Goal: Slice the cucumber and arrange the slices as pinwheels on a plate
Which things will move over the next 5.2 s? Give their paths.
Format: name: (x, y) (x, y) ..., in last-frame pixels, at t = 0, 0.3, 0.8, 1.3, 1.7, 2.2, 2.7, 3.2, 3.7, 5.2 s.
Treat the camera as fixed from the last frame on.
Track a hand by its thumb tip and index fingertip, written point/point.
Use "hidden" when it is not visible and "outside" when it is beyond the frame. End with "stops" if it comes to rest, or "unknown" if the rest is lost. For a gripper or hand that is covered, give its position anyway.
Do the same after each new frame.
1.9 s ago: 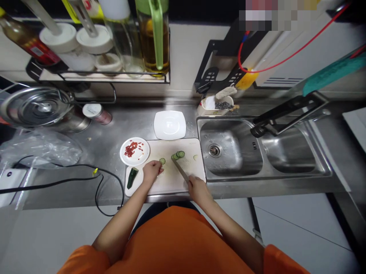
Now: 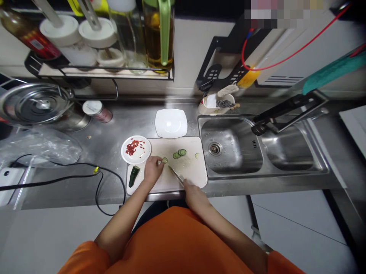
kitchen knife with black handle: (178, 177) (182, 177) (184, 175) (185, 173) (185, 175) (187, 176) (187, 175) (184, 174) (185, 174) (176, 170)
round cucumber slice: (165, 161) (164, 160) (165, 160) (158, 160) (157, 160) (155, 160) (155, 160) (155, 160) hidden hidden
round cucumber slice: hidden hidden hidden hidden hidden hidden (183, 152) (177, 156) (167, 159) (167, 159)
left hand: (162, 162)/(162, 160) (158, 162)/(160, 160) (161, 162)/(162, 161) (155, 162)/(155, 160) (162, 159)/(164, 156) (182, 153)/(181, 153) (183, 153)/(184, 151) (175, 154)/(177, 154) (167, 157)/(167, 153) (165, 162)/(165, 158)
right hand: (192, 192)/(183, 182) (196, 192)/(186, 181) (198, 191)/(189, 182) (199, 188)/(191, 182) (199, 188)/(191, 181) (199, 188)/(191, 182) (199, 187)/(191, 181) (199, 187)/(191, 181) (198, 187)/(190, 177) (187, 180)/(181, 176)

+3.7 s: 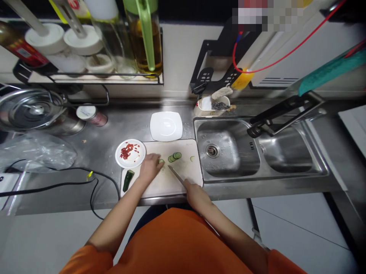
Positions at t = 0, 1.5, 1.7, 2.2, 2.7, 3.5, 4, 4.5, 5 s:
kitchen knife with black handle: (179, 177) (170, 174) (170, 174) (174, 179) (177, 179) (177, 178) (179, 180) (179, 179) (179, 177)
round cucumber slice: (161, 162) (162, 163) (162, 163) (162, 163) (163, 164) (150, 164) stops
round cucumber slice: hidden hidden hidden hidden hidden hidden hidden (176, 157) (163, 163)
left hand: (162, 161)/(162, 156) (159, 166)/(160, 161) (159, 166)/(160, 161) (160, 165)/(161, 160) (159, 164)/(162, 165) (146, 167)/(149, 165) (177, 154)/(178, 153) (175, 156)/(177, 156) (164, 164)/(166, 159)
right hand: (192, 191)/(184, 181) (181, 184)/(175, 180) (180, 184)/(175, 180) (188, 193)/(180, 184) (192, 194)/(183, 185) stops

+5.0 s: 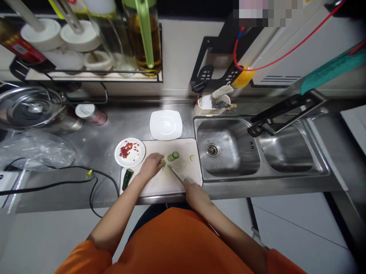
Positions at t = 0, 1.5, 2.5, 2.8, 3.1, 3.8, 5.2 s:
kitchen knife with black handle: (178, 176) (170, 173) (177, 180) stops
round cucumber slice: (162, 162) (162, 162) (162, 164) (149, 164) stops
left hand: (163, 163)/(166, 157) (160, 166)/(161, 161) (159, 164)/(160, 165) (144, 165)/(147, 164) (152, 162)/(153, 160) (175, 156)/(176, 153) (172, 159)/(173, 159)
right hand: (192, 192)/(185, 185) (180, 185)/(175, 181) (190, 196)/(183, 185) stops

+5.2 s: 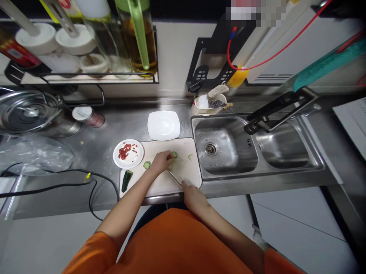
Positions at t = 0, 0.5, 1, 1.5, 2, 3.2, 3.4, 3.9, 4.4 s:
round cucumber slice: (170, 157) (161, 166) (162, 165) (162, 165) (162, 165) (147, 165) stops
left hand: (171, 159)/(172, 159) (160, 163)/(165, 161) (161, 168)/(160, 164) (160, 168)/(160, 164) (160, 168)/(160, 164) (143, 166)/(144, 165) (144, 166)/(145, 165) (173, 155)/(171, 153) (172, 156)/(172, 156)
right hand: (190, 192)/(183, 187) (191, 191)/(184, 185) (190, 191)/(182, 182) (184, 188)/(178, 183) (182, 187)/(176, 182) (190, 194)/(181, 183) (189, 192)/(182, 184) (190, 193)/(183, 187) (190, 192)/(183, 187)

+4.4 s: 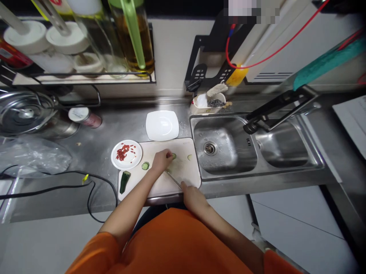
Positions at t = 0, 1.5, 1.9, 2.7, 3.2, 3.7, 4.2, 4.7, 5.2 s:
kitchen knife with black handle: (176, 180) (170, 176) (170, 178) (175, 181) (174, 181) (176, 181) (175, 179) (171, 177) (169, 175)
round cucumber slice: (172, 156) (160, 167) (160, 166) (147, 165) stops
round cucumber slice: hidden hidden hidden hidden hidden (170, 157) (160, 165) stops
left hand: (171, 157)/(171, 157) (159, 170)/(159, 166) (159, 170)/(159, 166) (145, 168)/(146, 165) (153, 163)/(154, 159) (168, 158)/(169, 157) (157, 163)/(159, 164) (158, 168)/(159, 164) (158, 168)/(159, 165)
right hand: (189, 193)/(182, 187) (180, 189)/(175, 183) (179, 190)/(174, 183) (190, 197)/(181, 187) (190, 195)/(182, 189) (190, 194)/(182, 189) (190, 193)/(182, 188) (182, 189)/(177, 184) (180, 188)/(174, 183)

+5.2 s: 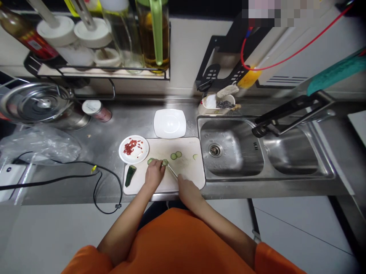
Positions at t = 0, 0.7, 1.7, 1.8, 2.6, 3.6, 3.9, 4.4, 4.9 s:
kitchen knife with black handle: (174, 173) (179, 178) (180, 178) (179, 178) (180, 178) (175, 171) (174, 171) (175, 172) (179, 177)
round cucumber slice: (165, 162) (165, 162) (152, 161) stops
round cucumber slice: (173, 156) (173, 156) (173, 156) (173, 156) (175, 156) (166, 161) stops
left hand: (163, 165)/(165, 162) (164, 163)/(165, 160) (148, 163)/(149, 163) (148, 162)/(150, 161) (172, 158)/(174, 155) (164, 163)/(165, 160) stops
right hand: (184, 186)/(179, 181) (191, 192)/(184, 187) (194, 194)/(186, 187) (194, 193)/(186, 187) (194, 192)/(186, 187) (184, 182)/(179, 179) (184, 183)/(179, 179) (185, 185)/(179, 179) (194, 192)/(186, 183)

